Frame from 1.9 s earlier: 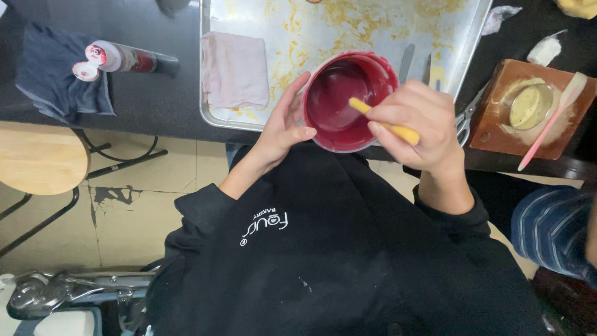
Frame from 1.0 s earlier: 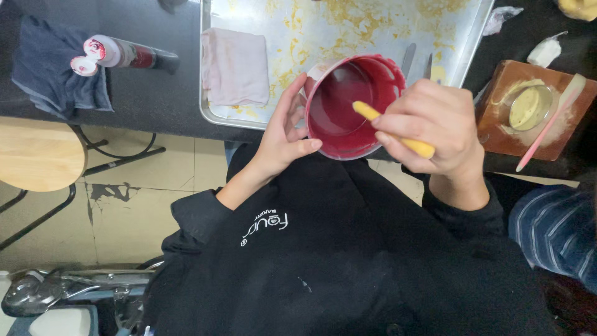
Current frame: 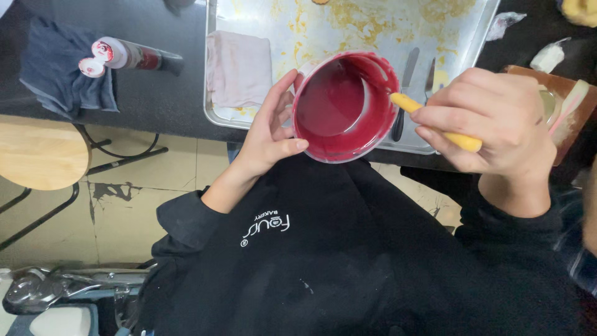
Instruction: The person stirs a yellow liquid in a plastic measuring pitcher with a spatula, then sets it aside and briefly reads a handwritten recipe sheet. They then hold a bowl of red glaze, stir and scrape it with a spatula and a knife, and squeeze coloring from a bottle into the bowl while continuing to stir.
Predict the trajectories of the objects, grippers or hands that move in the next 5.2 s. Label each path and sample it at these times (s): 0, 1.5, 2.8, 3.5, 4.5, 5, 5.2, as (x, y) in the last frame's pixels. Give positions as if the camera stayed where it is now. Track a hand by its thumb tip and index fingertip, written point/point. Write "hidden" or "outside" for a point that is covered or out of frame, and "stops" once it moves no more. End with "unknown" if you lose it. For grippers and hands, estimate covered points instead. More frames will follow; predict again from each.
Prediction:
bowl of red glaze: (345, 106) (309, 62) (317, 49) (333, 73) (338, 77) (322, 57) (323, 55)
yellow-handled knife: (403, 102) (384, 95) (333, 114) (349, 38) (367, 31) (386, 40) (386, 58)
left hand: (306, 146)/(293, 73) (286, 106)/(256, 47) (297, 98)/(270, 42) (304, 103)/(296, 56) (305, 110)/(297, 57) (293, 96)/(275, 47) (294, 96)/(273, 45)
right hand: (419, 123)/(419, 115) (402, 101)/(407, 94) (325, 129)/(351, 122) (350, 20)/(357, 26) (379, 4)/(389, 21) (418, 10)/(416, 37) (411, 32)/(414, 58)

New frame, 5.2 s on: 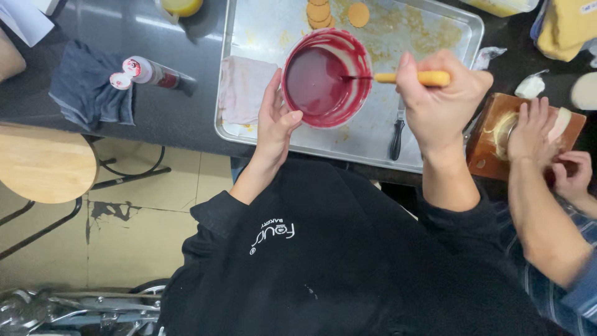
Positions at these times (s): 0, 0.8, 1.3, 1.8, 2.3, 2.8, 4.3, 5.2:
bowl of red glaze: (326, 78) (334, 91) (333, 94) (339, 96) (348, 102) (347, 97) (331, 84) (332, 87)
yellow-handled knife: (384, 78) (370, 108) (370, 112) (368, 117) (371, 146) (420, 116) (469, 108) (445, 93)
left hand: (299, 113)/(281, 70) (301, 118)/(296, 80) (299, 121)/(295, 77) (303, 126)/(299, 78) (315, 131)/(308, 84) (312, 127)/(303, 82) (293, 113)/(295, 77) (301, 117)/(288, 78)
right hand: (405, 56)/(409, 78) (368, 126)/(377, 113) (370, 137)/(378, 123) (367, 145)/(376, 130) (375, 160)/(381, 146) (477, 109)/(464, 111) (524, 121)/(518, 126) (513, 83)/(492, 92)

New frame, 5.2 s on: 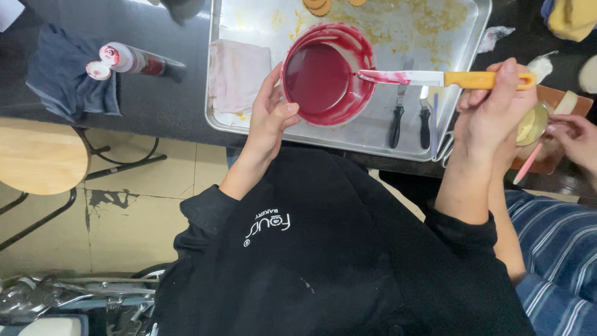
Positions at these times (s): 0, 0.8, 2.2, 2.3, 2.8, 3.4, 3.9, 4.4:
bowl of red glaze: (327, 74) (318, 68) (312, 64) (325, 84) (320, 68) (323, 71) (318, 71) (318, 71)
yellow-handled knife: (447, 78) (442, 88) (507, 65) (510, 61) (495, 53) (478, 53) (459, 55) (452, 59)
red food coloring bottle: (133, 61) (133, 61) (133, 61) (133, 61) (133, 61) (133, 61) (133, 61) (236, 63)
left hand: (295, 106)/(282, 64) (277, 99)/(289, 71) (286, 105)/(282, 63) (290, 108)/(286, 66) (291, 103)/(284, 68) (301, 86)/(289, 62) (167, 76)/(142, 78) (227, 78)/(219, 48)
right hand: (519, 67)/(497, 76) (511, 99)/(496, 101) (557, 92)/(541, 90) (557, 92)/(541, 88) (549, 82)/(533, 79) (527, 81)/(517, 78) (509, 76)/(501, 72) (499, 79)/(491, 72)

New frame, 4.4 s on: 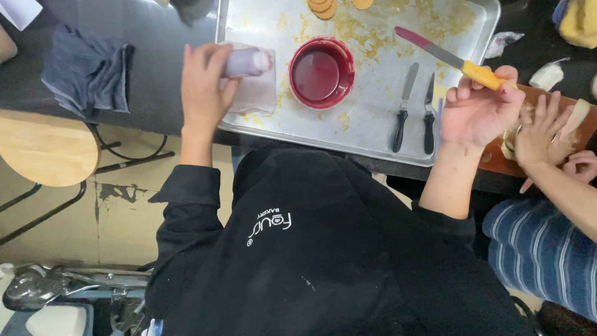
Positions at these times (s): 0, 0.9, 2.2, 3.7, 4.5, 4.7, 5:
yellow-handled knife: (458, 63) (422, 70) (407, 69) (442, 78) (447, 66) stops
red food coloring bottle: (241, 63) (282, 70) (161, 55) stops
left hand: (232, 78)/(225, 48) (270, 84)/(274, 54) (185, 55)/(124, 44) (295, 106)/(284, 66) (292, 104)/(286, 67) (289, 99)/(283, 65) (286, 90)/(284, 58)
right hand: (505, 85)/(498, 78) (474, 84)/(469, 76) (458, 79)/(451, 74) (499, 93)/(486, 89) (504, 89)/(488, 84) (505, 86)/(489, 85) (508, 84)/(491, 82)

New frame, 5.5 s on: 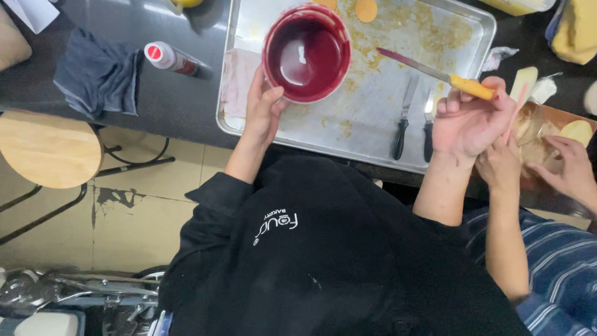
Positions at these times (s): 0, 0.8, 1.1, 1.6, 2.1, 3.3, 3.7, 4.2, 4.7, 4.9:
bowl of red glaze: (306, 54) (315, 79) (308, 76) (304, 71) (319, 94) (327, 80) (306, 78) (294, 93) (368, 75) (349, 57)
yellow-handled knife: (440, 76) (448, 77) (448, 80) (449, 81) (456, 75) (467, 86) (459, 84) (453, 88) (515, 103) (509, 101)
left hand: (284, 95)/(277, 62) (286, 108)/(274, 73) (282, 105)/(273, 72) (286, 115)/(272, 76) (285, 128)/(276, 88) (312, 136)/(270, 73) (305, 126)/(260, 76) (266, 116)/(284, 104) (327, 120)/(319, 49) (328, 101)/(304, 37)
right hand: (504, 94)/(487, 91) (511, 94)/(494, 93) (509, 98)/(492, 97) (510, 99)/(494, 96) (516, 97)/(500, 94) (531, 104)/(512, 99) (535, 98)/(501, 99) (539, 97)/(504, 100) (577, 116)/(535, 116) (567, 113)/(534, 110)

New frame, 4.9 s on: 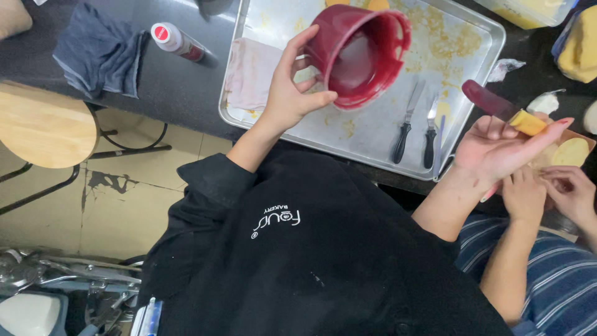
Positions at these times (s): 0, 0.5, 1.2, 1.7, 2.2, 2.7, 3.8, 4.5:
bowl of red glaze: (357, 56) (311, 77) (306, 46) (327, 69) (336, 74) stops
yellow-handled knife: (511, 114) (490, 109) (490, 105) (482, 96) (481, 102) (475, 104) (453, 102) (433, 85)
plastic measuring pitcher of yellow liquid: outside outside outside outside outside outside (282, 47) (284, 49)
left hand: (332, 99)/(313, 32) (282, 91)/(287, 78) (284, 87)/(279, 52) (299, 98)/(291, 71) (287, 55)/(279, 32) outside (277, 67)/(260, 59) (279, 69)/(269, 55)
right hand: (566, 129)/(535, 124) (552, 123)/(525, 116) (557, 120)/(527, 113) (546, 113)/(519, 106) (541, 119)/(517, 112) (535, 118)/(510, 112) (517, 116)/(491, 113) (489, 106)/(471, 99)

